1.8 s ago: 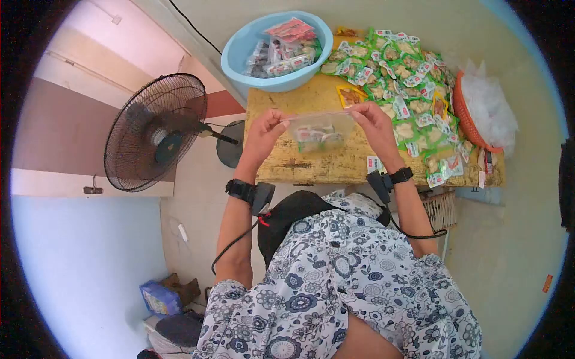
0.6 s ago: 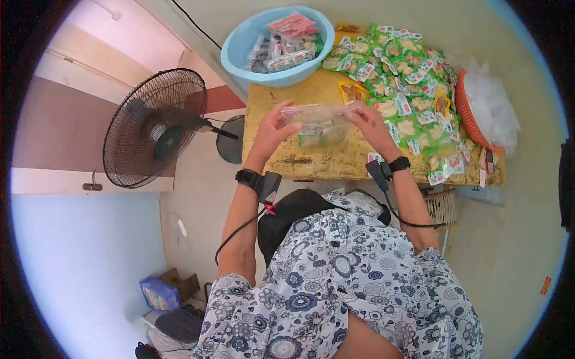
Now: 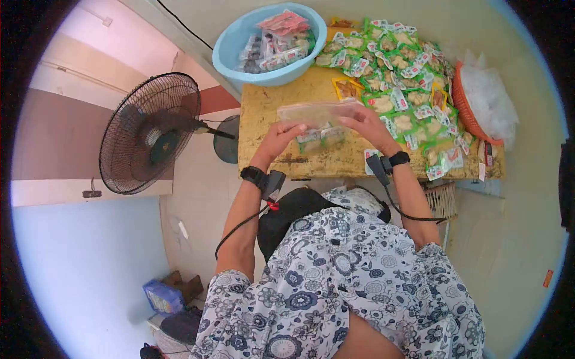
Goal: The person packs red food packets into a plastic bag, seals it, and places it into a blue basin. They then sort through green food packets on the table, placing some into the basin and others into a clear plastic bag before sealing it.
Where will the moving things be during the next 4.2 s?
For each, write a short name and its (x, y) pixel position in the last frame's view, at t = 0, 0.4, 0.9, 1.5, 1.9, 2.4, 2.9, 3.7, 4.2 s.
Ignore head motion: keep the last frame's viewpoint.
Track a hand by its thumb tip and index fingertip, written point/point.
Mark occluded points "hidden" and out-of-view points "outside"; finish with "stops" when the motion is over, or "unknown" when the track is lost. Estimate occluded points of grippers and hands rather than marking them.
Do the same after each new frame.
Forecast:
clear zip bag filled with green snack packets: (321, 128) (320, 128) (323, 123) (332, 136) (333, 140) (313, 127) (317, 120) (267, 28) (280, 34)
left hand: (305, 128)/(312, 128) (301, 128)/(307, 130) (302, 123)/(306, 119) (327, 141)/(327, 117) (327, 144)/(324, 134) (297, 119)/(301, 125) (298, 116)/(305, 119) (251, 21)/(255, 27) (266, 27)/(262, 26)
right hand: (343, 117)/(336, 113) (344, 118)/(337, 118) (342, 113)/(343, 120) (332, 127)/(337, 128) (336, 128)/(341, 129) (349, 118)/(348, 116) (334, 113)/(334, 105) (373, 141)/(368, 137) (386, 157)/(383, 153)

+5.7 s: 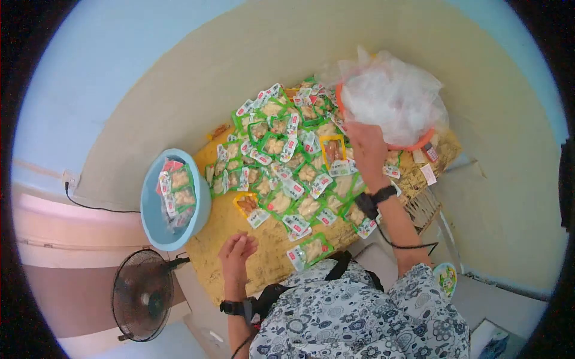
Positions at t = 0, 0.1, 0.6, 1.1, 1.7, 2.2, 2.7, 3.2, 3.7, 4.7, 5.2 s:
clear plastic zip bag: hidden (332, 134) (279, 208) (261, 240) (231, 263) (223, 272) (212, 271) (241, 258) (221, 268) (240, 259) (243, 261)
left hand: (243, 238)/(248, 234) (253, 231)/(260, 227) (273, 211)/(275, 201) (242, 250)/(247, 237) (215, 277)/(218, 260) (207, 281)/(210, 274) (212, 274)/(204, 267) (233, 264)/(236, 259) (215, 272)/(218, 265) (233, 262)/(237, 260) (239, 256)/(242, 259)
right hand: (352, 138)/(350, 128) (338, 157)/(333, 145) (299, 241)/(294, 226) (281, 221)/(286, 205) (259, 249)/(258, 239) (242, 251)/(246, 240) (205, 269)/(205, 275) (251, 241)/(253, 239) (219, 253)/(217, 256) (249, 254)/(253, 256) (245, 262)/(250, 260)

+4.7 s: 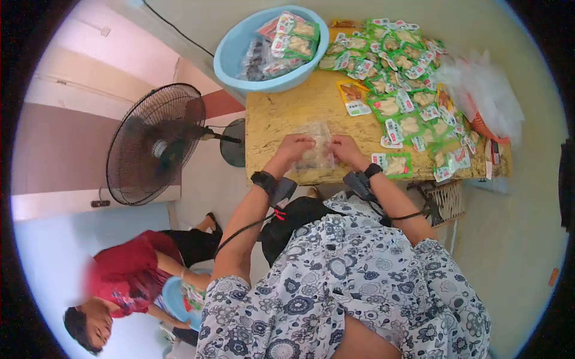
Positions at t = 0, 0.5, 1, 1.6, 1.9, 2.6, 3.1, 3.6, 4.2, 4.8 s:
clear plastic zip bag: (316, 146) (322, 148) (336, 151) (331, 150) (329, 150) (327, 142) (332, 137) (334, 154) (328, 153) (327, 154)
green snack packet: (392, 164) (392, 164) (392, 164) (387, 164) (386, 163) (348, 148) (317, 151) (328, 161) (323, 163) (321, 165)
left hand: (314, 143)/(315, 144) (324, 140)/(322, 145) (325, 144)/(326, 147) (330, 144)/(328, 144) (326, 143)/(324, 142) (332, 139)/(331, 136) (355, 148)/(353, 148) (320, 130)/(310, 123) (304, 132)/(296, 133) (310, 143)/(301, 129)
right hand: (326, 145)/(328, 150) (325, 150)/(329, 151) (364, 142)/(363, 142) (396, 171)/(412, 158) (400, 164)/(401, 162) (359, 149)/(365, 144) (343, 156)/(345, 153) (342, 159)/(344, 157) (347, 159)/(348, 159) (341, 159)/(342, 160)

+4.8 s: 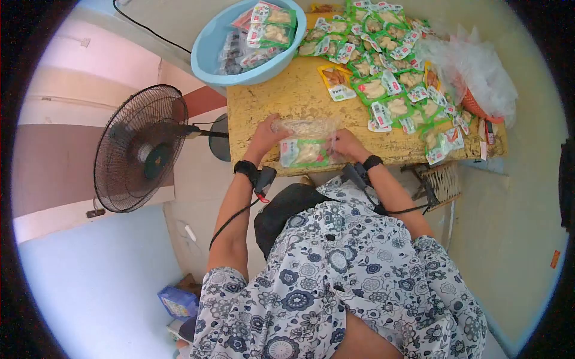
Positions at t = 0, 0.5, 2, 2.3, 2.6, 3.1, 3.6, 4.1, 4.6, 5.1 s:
clear plastic zip bag: (309, 141) (311, 139) (308, 140) (304, 141) (307, 141) (301, 139) (312, 136) (310, 141) (317, 139) (319, 134)
green snack packet: (305, 153) (349, 125) (341, 127) (338, 130) (334, 133) (328, 135) (330, 132) (329, 132) (328, 127) (326, 118)
left hand: (290, 131)/(281, 118) (283, 135)/(279, 123) (279, 136)/(270, 124) (275, 135)/(266, 109) (282, 130)/(289, 116) (278, 138)/(281, 120) (296, 134)/(302, 126) (310, 140)/(297, 143) (319, 125)/(305, 121) (325, 117)/(318, 118)
right hand: (324, 146)/(326, 146) (368, 137)/(368, 139) (356, 128)/(359, 118) (350, 125)/(349, 104) (345, 123)/(349, 118) (343, 135)/(344, 130) (342, 134)/(344, 132) (343, 134)/(345, 130) (339, 132)/(340, 127) (327, 125)/(330, 118)

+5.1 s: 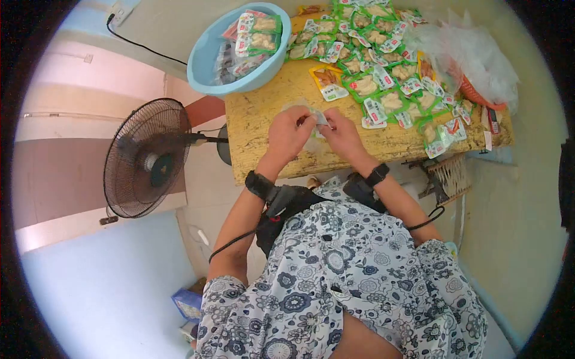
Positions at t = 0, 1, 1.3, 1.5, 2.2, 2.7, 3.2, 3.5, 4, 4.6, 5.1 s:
clear plastic zip bag: (311, 136) (308, 140) (312, 137) (315, 136) (320, 127) (321, 142) (318, 136) (319, 136) (332, 133) (297, 140) (310, 132)
green snack packet: (316, 120) (307, 129) (313, 132) (317, 130) (326, 118) (333, 134) (332, 123) (326, 125) (333, 130) (299, 139) (309, 131)
left hand: (314, 119)/(309, 121) (295, 124)/(287, 126) (299, 119)/(291, 122) (307, 123)/(301, 124) (290, 116)/(297, 118) (298, 133)/(296, 124) (296, 131)/(286, 115) (303, 125)/(281, 108) (323, 128)/(317, 128) (336, 133)/(327, 128) (288, 145)/(268, 142)
right hand: (319, 127)/(322, 119) (316, 133)/(322, 131) (322, 135)/(327, 131) (323, 132)/(325, 124) (345, 127)/(336, 118) (352, 136)/(345, 129) (352, 125)/(344, 112) (336, 125)/(334, 116) (336, 132)/(333, 127) (328, 139)/(324, 134) (321, 130)/(321, 126)

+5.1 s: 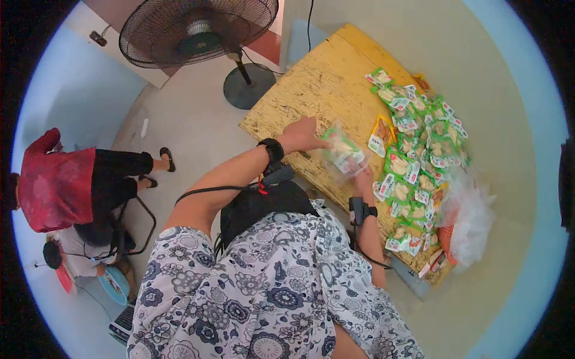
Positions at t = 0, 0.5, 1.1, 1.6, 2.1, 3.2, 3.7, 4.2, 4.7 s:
clear plastic zip bag: (344, 153) (343, 152) (334, 143) (333, 142) (336, 146) (340, 159) (347, 167) stops
green snack packet: (344, 152) (351, 150) (337, 140) (332, 134) (336, 135) (339, 148) (352, 164) (350, 162) (348, 157)
light blue plastic basin: (385, 62) (385, 62) (385, 62) (385, 62) (385, 62) (385, 62) (385, 62) (322, 99) (351, 48)
left hand: (324, 145)/(311, 125) (319, 139)/(317, 145) (316, 124)/(316, 144) (330, 163)/(332, 166) (312, 166)/(302, 170) (314, 163)/(314, 158) (266, 172)/(273, 166) (289, 134)/(289, 128) (330, 72)/(328, 70)
right hand: (350, 159)/(351, 155) (359, 160)/(359, 154) (343, 156)/(342, 158) (340, 150)/(337, 150) (358, 153)/(351, 157) (360, 171)/(364, 167) (361, 171)/(364, 171) stops

